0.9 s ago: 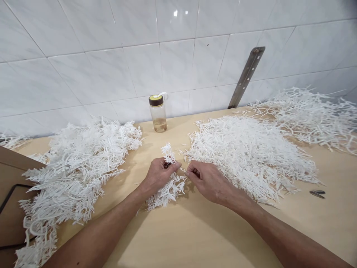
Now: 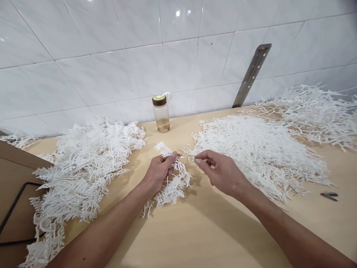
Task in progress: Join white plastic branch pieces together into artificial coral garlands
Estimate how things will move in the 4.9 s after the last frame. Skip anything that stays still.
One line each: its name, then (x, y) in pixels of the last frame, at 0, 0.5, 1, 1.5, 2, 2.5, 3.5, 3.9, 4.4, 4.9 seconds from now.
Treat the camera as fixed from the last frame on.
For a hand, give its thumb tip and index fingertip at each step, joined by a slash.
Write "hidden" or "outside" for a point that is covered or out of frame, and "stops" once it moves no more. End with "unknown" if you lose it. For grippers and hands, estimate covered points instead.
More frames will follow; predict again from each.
white plastic coral branch garland: (175, 183) (175, 194) (170, 196) (171, 198) (172, 199) (172, 198) (171, 196) (175, 195) (176, 196) (177, 197)
left hand: (178, 153)/(180, 158) (185, 156)/(176, 172) (189, 162)/(175, 174) (188, 163)/(180, 176) (192, 166)/(189, 170) (191, 166)/(188, 166) (188, 165)/(183, 166) (190, 164)/(178, 172) (190, 164)/(177, 174) (190, 167)/(183, 173)
right hand: (198, 161)/(196, 162) (191, 166)/(191, 170) (193, 164)/(191, 164) (195, 163)/(195, 168) (198, 164)/(195, 168) (197, 167)/(196, 171) (199, 163)/(199, 167) (195, 164)/(194, 164) (195, 168)/(195, 170) (200, 170)/(197, 172)

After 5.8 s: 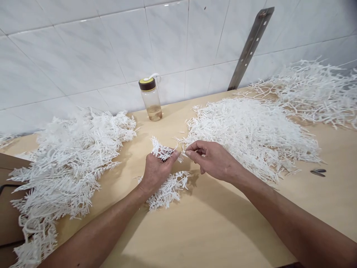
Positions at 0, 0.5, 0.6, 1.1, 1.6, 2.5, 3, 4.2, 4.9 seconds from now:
left hand: (180, 152)/(175, 158) (183, 157)/(174, 166) (181, 157)/(175, 164) (175, 149)/(161, 159) (180, 153)/(171, 163) (175, 147)/(163, 164) (182, 151)/(170, 165) (181, 148)/(173, 159) (173, 145)/(163, 159)
right hand: (188, 152)/(189, 156) (190, 153)/(190, 157) (190, 153)/(190, 158) (208, 139)/(206, 138) (185, 152)/(185, 157) (208, 135)/(207, 131) (185, 151)/(184, 155) (183, 153)/(181, 158) (179, 161)/(178, 169)

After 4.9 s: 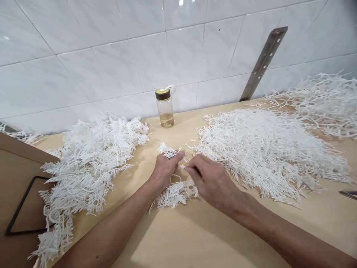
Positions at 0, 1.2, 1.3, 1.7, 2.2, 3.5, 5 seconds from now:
white plastic coral branch garland: (176, 191) (183, 197) (182, 196) (182, 196) (173, 183) (178, 205) (181, 196)
left hand: (186, 151)/(176, 164) (193, 156)/(184, 170) (192, 155)/(184, 170) (191, 154)/(183, 169) (184, 151)/(175, 161) (202, 165)/(197, 176) (196, 161)/(191, 163)
right hand: (192, 167)/(190, 175) (193, 161)/(193, 163) (192, 161)/(192, 164) (193, 162)/(192, 166) (197, 163)/(194, 167) (199, 161)/(203, 166) (198, 155)/(200, 161)

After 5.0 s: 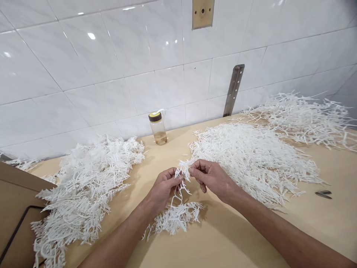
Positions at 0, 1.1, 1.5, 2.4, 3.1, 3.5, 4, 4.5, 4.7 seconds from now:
white plastic coral branch garland: (177, 211) (179, 211) (176, 210) (176, 210) (170, 198) (169, 197) (169, 196) stops
left hand: (187, 175)/(184, 177) (187, 173)/(183, 174) (188, 173)/(184, 174) (181, 167)/(181, 173) (170, 161)/(170, 166) (170, 162)/(168, 167) (171, 161)/(169, 171) (173, 163)/(174, 169) (174, 164)/(173, 170)
right hand: (189, 169)/(192, 175) (183, 169)/(188, 176) (185, 168)/(189, 176) (184, 174)/(187, 179) (173, 162)/(176, 169) (175, 164)/(176, 168) (177, 170)/(174, 171) (175, 162)/(178, 171) (172, 167)/(174, 170)

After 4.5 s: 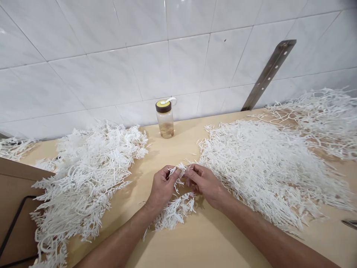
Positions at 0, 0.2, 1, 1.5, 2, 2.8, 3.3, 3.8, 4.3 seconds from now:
left hand: (182, 169)/(181, 175) (182, 171)/(180, 175) (180, 169)/(177, 174) (184, 171)/(180, 177) (181, 171)/(177, 178) (189, 177)/(185, 183) (184, 172)/(180, 178) (185, 173)/(180, 181) (184, 174)/(179, 182)
right hand: (185, 168)/(185, 177) (180, 175)/(181, 174) (182, 170)/(183, 171) (184, 168)/(183, 170) (189, 169)/(187, 172) (201, 160)/(198, 161) (189, 173)/(187, 177) (189, 170)/(189, 177) (187, 174)/(188, 178)

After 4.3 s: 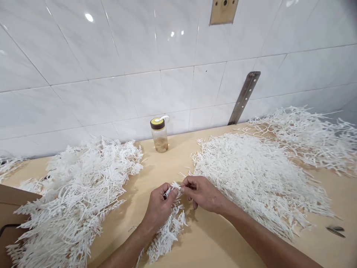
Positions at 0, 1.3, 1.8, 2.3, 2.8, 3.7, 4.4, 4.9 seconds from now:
right hand: (182, 189)/(184, 193) (185, 181)/(185, 185) (182, 186)/(185, 191) (196, 173)/(194, 171) (180, 188)/(182, 193) (180, 186)/(181, 189) stops

